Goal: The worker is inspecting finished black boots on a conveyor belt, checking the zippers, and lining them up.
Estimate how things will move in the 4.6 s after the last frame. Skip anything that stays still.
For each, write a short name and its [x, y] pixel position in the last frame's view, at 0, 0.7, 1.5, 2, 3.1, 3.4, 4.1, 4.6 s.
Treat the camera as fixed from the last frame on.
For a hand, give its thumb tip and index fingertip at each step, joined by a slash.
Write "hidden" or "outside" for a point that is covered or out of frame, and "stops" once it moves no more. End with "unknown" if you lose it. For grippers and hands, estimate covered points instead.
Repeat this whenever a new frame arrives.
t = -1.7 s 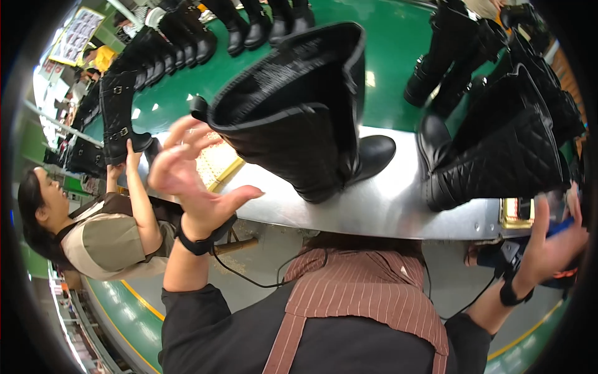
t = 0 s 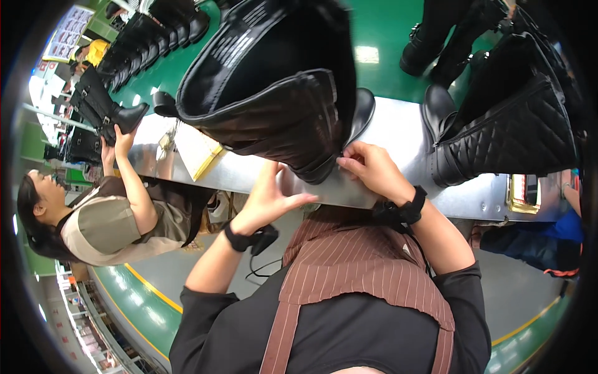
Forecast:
black quilted tall boot: [285, 108] [296, 98] [299, 57] [293, 97] [266, 90] stops
black quilted tall boot: [500, 126] [500, 126] [500, 126] [500, 126] [497, 114] [496, 117] [492, 123] [492, 120]
left hand: [312, 196]/[297, 155] [330, 181]/[322, 157] [310, 104]/[327, 41] [334, 177]/[320, 151] [332, 170]/[322, 171] [417, 160]/[413, 142] [427, 164]/[419, 178] [455, 148]/[433, 182]
right hand: [339, 163]/[346, 163] [359, 139]/[363, 168] [349, 137]/[349, 160] [340, 131]/[344, 163] [434, 166]/[451, 152] [435, 174]/[448, 157] [438, 181]/[443, 161] [436, 184]/[443, 161]

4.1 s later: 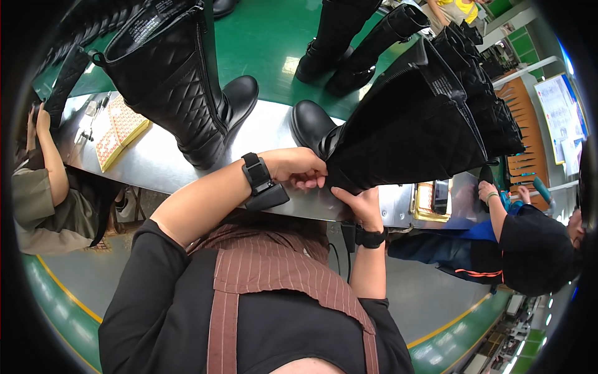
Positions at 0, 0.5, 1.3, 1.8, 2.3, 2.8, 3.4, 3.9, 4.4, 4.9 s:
black quilted tall boot: [178, 89] [178, 89] [178, 89] [178, 89] [178, 89] [178, 89] [210, 68] [251, 83] [243, 80] [247, 78]
black quilted tall boot: [397, 136] [394, 131] [343, 87] [330, 91] [329, 101] [361, 84] [345, 89] [309, 91] [304, 87] [304, 85]
left hand: [325, 172]/[316, 184] [349, 153]/[321, 183] [354, 90]/outside [382, 31]/[342, 13] [388, 12]/[354, 16] [207, 164]/[191, 168] [228, 161]/[183, 118] [255, 156]/[186, 99] [231, 144]/[195, 107] [247, 163]/[197, 113]
right hand: [335, 188]/[343, 170] [334, 190]/[342, 169] [310, 182]/[336, 150] [308, 185]/[336, 146] [310, 185]/[336, 145] [331, 168]/[358, 142] [308, 161]/[353, 140] [271, 173]/[320, 134] [273, 172]/[317, 130] [278, 179]/[323, 132]

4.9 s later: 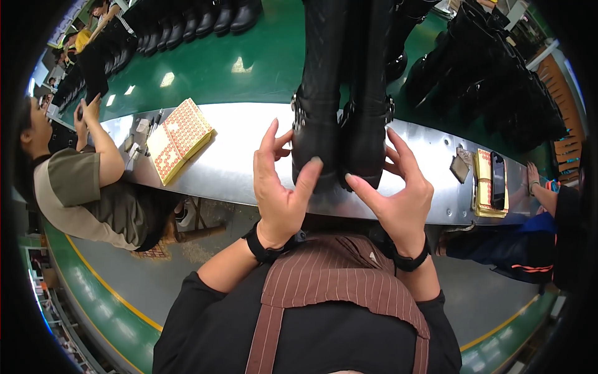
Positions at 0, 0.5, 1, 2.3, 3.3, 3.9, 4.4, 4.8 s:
black quilted tall boot: [322, 84] [290, 92] [253, 144] [414, 180] [321, 65] [339, 65] [335, 67] [335, 81]
black quilted tall boot: [369, 89] [405, 105] [428, 154] [498, 163] [403, 78] [411, 80] [418, 82] [411, 92]
left hand: [324, 167]/[269, 121] [309, 183]/[282, 140] [290, 172]/[312, 164] [341, 183]/[332, 116] [289, 148]/[323, 145] stops
right hand: [354, 181]/[393, 133] [361, 192]/[376, 167] [397, 194]/[382, 174] [411, 160]/[385, 147] [424, 180]/[392, 161] unknown

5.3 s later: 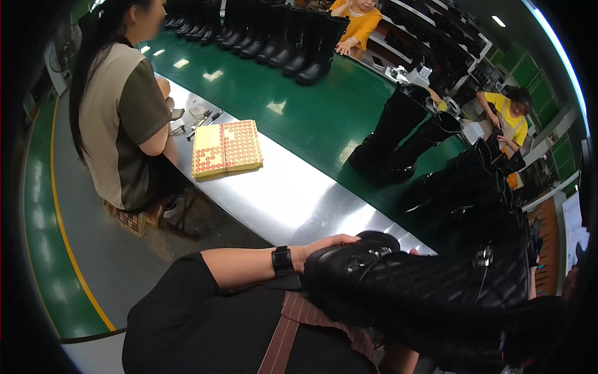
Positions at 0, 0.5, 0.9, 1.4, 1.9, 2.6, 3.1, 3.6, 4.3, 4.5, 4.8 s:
black quilted tall boot: [420, 285] [440, 243] [415, 212] [392, 200] [311, 87] [370, 74] [372, 69] stops
black quilted tall boot: [439, 337] [443, 276] [450, 236] [370, 178] [284, 52] [351, 57] [355, 60] stops
pair of black tall boots: [402, 137] [402, 137] [402, 137] [402, 137] [402, 137] [402, 137] [402, 137] [410, 124] [337, 64] [310, 71] [300, 74]
left hand: [354, 241]/[369, 251] [348, 226]/[356, 218] [361, 263]/[381, 247] [353, 248]/[345, 216] [315, 117]/[306, 99] [359, 102]/[348, 89] [331, 122]/[340, 122] [394, 169]/[389, 141] [336, 72]/[324, 70] [310, 80]/[298, 78] [295, 91]/[284, 81]
right hand: [391, 285]/[402, 259] [394, 263]/[412, 250] [383, 271]/[414, 259] [323, 295]/[348, 255] [358, 284]/[368, 272] [354, 293]/[358, 288] [358, 283]/[363, 277] [359, 280]/[362, 278] stops

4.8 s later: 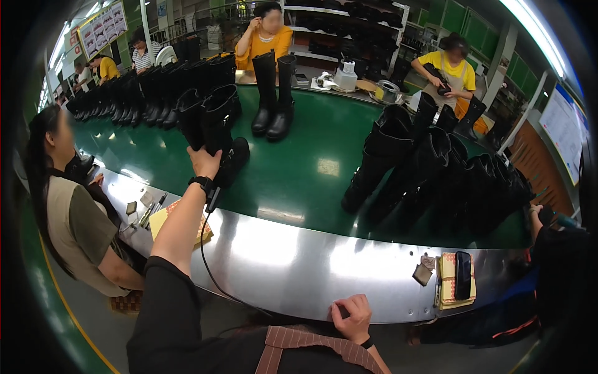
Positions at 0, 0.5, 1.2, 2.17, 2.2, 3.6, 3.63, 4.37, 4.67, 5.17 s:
black quilted tall boot: [265, 93] [265, 93] [265, 93] [265, 93] [265, 93] [257, 95] [257, 95] [252, 95] [254, 99] [266, 88]
pair of black tall boots: [215, 133] [93, 168] stops
left hand: [219, 150]/[207, 144] [312, 161]/[314, 123] [413, 179]/[437, 145] [406, 160]/[410, 129] [404, 159]/[409, 127] [252, 67]/[251, 54] [252, 67]/[250, 54] [245, 63]/[240, 61] [246, 75]/[246, 59] [351, 143]/[373, 111]
right hand: [337, 304]/[340, 304] [334, 305]/[337, 305] [349, 304]/[351, 305] [352, 303]/[354, 304] [352, 303]/[354, 303] [349, 308]/[353, 298] [348, 308]/[353, 298] [350, 310]/[355, 297] [350, 322]/[355, 309] [349, 303]/[354, 307]

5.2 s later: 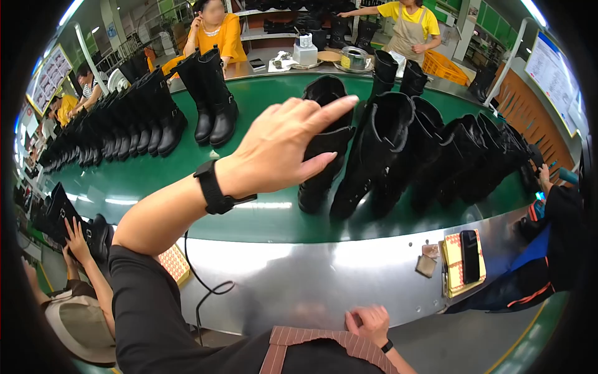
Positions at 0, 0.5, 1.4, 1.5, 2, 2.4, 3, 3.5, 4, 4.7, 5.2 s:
black quilted tall boot: [322, 150] [322, 150] [293, 253] [285, 248] [262, 256] [241, 283] [295, 311] [234, 294] [221, 229] [252, 248] [267, 217]
black quilted tall boot: [374, 154] [373, 164] [401, 253] [405, 251] [430, 265] [429, 300] stops
left hand: [313, 146]/[334, 100] [387, 179]/[386, 129] [305, 361]/[341, 341] [288, 364]/[322, 344] [245, 372]/[200, 364] outside outside [263, 352]/[248, 314] [275, 323]/[271, 305] [255, 347]/[225, 318] [262, 346]/[267, 348]
right hand: [350, 311]/[356, 315] [349, 311]/[355, 315] [378, 292]/[380, 279] [388, 289]/[389, 277] [416, 296]/[443, 276] [349, 335]/[352, 331] [312, 348]/[320, 320] [307, 322]/[312, 316] [290, 310]/[293, 323] [290, 348]/[298, 353] [284, 342]/[288, 345]

